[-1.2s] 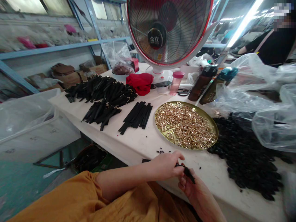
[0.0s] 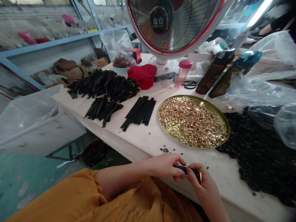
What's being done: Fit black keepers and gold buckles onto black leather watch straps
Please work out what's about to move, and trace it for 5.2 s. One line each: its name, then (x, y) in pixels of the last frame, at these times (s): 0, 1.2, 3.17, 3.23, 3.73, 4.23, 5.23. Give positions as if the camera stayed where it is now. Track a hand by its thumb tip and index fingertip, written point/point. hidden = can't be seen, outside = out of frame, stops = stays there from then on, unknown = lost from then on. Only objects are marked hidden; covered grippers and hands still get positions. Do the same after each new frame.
black leather strap with gold buckle: (182, 169) (185, 176) (185, 158) stops
black leather watch strap: hidden hidden (143, 110) (142, 110) (187, 192) (188, 181) (180, 151)
left hand: (183, 177)/(187, 169) (183, 183)/(182, 187) (143, 113)/(142, 113) (144, 112)/(144, 113) (192, 195)/(196, 197) (194, 171)/(197, 168) (175, 148)/(174, 143)
right hand: (187, 168)/(189, 170) (191, 174)/(192, 176) (208, 163)/(210, 159) (210, 164)/(211, 159) (215, 169)/(213, 167) unknown

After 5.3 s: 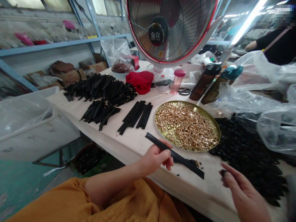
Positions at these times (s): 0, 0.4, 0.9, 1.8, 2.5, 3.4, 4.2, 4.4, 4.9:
black leather watch strap: (175, 155) (171, 162) (177, 175) (174, 179) (182, 172) (180, 167) (169, 157) (174, 156) (172, 158)
small black keeper loop: (224, 174) (208, 180) (206, 173) (203, 173) (202, 174) hidden hidden hidden hidden
gold buckle: hidden hidden hidden hidden hidden hidden (202, 149) (191, 156) (183, 165)
left hand: (172, 152)/(170, 148) (178, 170)/(172, 162) (180, 177)/(181, 172) (176, 184)/(184, 174) (180, 173)/(181, 173) (180, 173)/(189, 161) (178, 157)/(177, 158) (185, 157)/(182, 157) (181, 164)/(179, 164)
right hand: (223, 173)/(222, 166) (211, 180)/(206, 173) (206, 173)/(206, 169) (205, 175)/(205, 171) (204, 176)/(201, 170) (187, 170)/(183, 168) (201, 147)/(200, 148) (195, 157)/(191, 158) (183, 168)/(181, 168)

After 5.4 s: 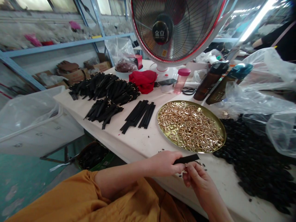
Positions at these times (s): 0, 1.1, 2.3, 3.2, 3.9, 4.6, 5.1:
black leather watch strap: (176, 162) (176, 169) (170, 179) (182, 166) (175, 168) (184, 163) (184, 165)
small black keeper loop: hidden hidden hidden hidden hidden (204, 165) (189, 151)
left hand: (184, 168)/(182, 168) (182, 174)/(182, 174) (186, 180)/(182, 183) (190, 175)/(181, 172) (185, 175)/(185, 175) (194, 166)/(191, 170) (191, 166)/(192, 169)
right hand: (187, 165)/(185, 172) (187, 169)/(186, 166) (190, 170)/(189, 172) (192, 173)/(187, 171) (230, 162)/(231, 165) (204, 166)/(206, 163) (201, 166)/(202, 167)

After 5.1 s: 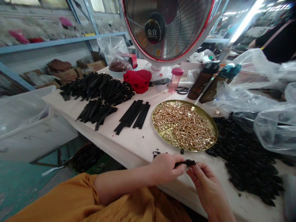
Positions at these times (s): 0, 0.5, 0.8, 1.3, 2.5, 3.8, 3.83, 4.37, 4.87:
black leather watch strap: (178, 165) (168, 155) (165, 155) (172, 160) (176, 165) (177, 173) stops
small black keeper loop: (182, 151) (182, 151) (182, 151) (187, 158) (182, 165) hidden hidden hidden hidden
left hand: (184, 166)/(185, 169) (176, 155)/(175, 158) (173, 156)/(173, 158) (178, 162)/(179, 162) (179, 170)/(179, 171) (181, 179)/(186, 174) (180, 180)/(186, 171) (174, 182)/(184, 165) (174, 177)/(182, 163)
right hand: (194, 165)/(195, 166) (190, 160)/(191, 159) (182, 153)/(185, 155) (192, 158)/(188, 152) (186, 169)/(188, 166) (191, 173)/(189, 173) (191, 172)/(189, 173) (185, 175)/(184, 179) (185, 174)/(185, 173)

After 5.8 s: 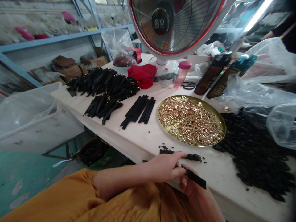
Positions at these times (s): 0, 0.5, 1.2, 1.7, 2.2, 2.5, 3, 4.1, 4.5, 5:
black leather watch strap: (179, 167) (177, 172) (178, 170) (181, 182) (181, 178) (181, 178) (182, 182) (184, 181) (186, 180) (177, 149)
gold buckle: (188, 170) (192, 175) (199, 177) (200, 189) (200, 187) (200, 187) (199, 192) (202, 190) hidden hidden
left hand: (185, 172)/(186, 156) (183, 178)/(178, 173) (180, 179)/(182, 164) (180, 182)/(184, 175) (178, 185)/(185, 173) (182, 185)/(182, 179) (181, 186)/(174, 190) (182, 187)/(176, 188) (184, 186)/(178, 189) (181, 145)/(174, 143)
right hand: (190, 172)/(185, 169) (193, 177)/(186, 174) (186, 171)/(187, 170) (186, 179)/(187, 182) (187, 178)/(188, 180) (188, 178)/(188, 180) (187, 182)/(187, 184) (190, 180)/(188, 176) (192, 179)/(188, 172) (196, 157)/(197, 153)

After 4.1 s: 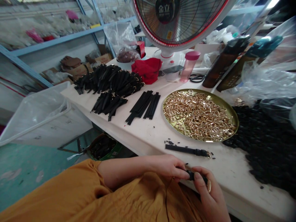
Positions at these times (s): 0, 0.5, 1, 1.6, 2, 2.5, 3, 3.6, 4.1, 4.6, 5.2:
black leather watch strap: (190, 175) (192, 175) (182, 144) (178, 142) stops
black leather watch strap: hidden hidden hidden (148, 104) (165, 125) (173, 173) (174, 177) (176, 178) (186, 159) (188, 167) (191, 169)
gold buckle: (209, 185) hidden hidden (196, 142) stops
small black keeper loop: hidden hidden hidden hidden hidden hidden (200, 164) (202, 165) (206, 164) (204, 174) (200, 171)
left hand: (188, 182)/(182, 182) (190, 180)/(184, 183) (187, 140)/(180, 138) (149, 104)/(149, 104) (172, 105)/(166, 106) (191, 174)/(196, 170) (186, 175)/(196, 172) (189, 172)/(199, 176) (195, 162)/(195, 164) (190, 171)/(185, 174) (197, 173)/(188, 177)
right hand: (197, 175)/(194, 171) (198, 174)/(194, 167) (204, 152)/(204, 149) (210, 158)/(210, 154) (226, 159)/(225, 156) (247, 156)/(251, 159) (202, 163)/(199, 158) (204, 164)/(201, 160) (208, 165)/(206, 160) (204, 176)/(205, 172) (201, 172)/(200, 169)

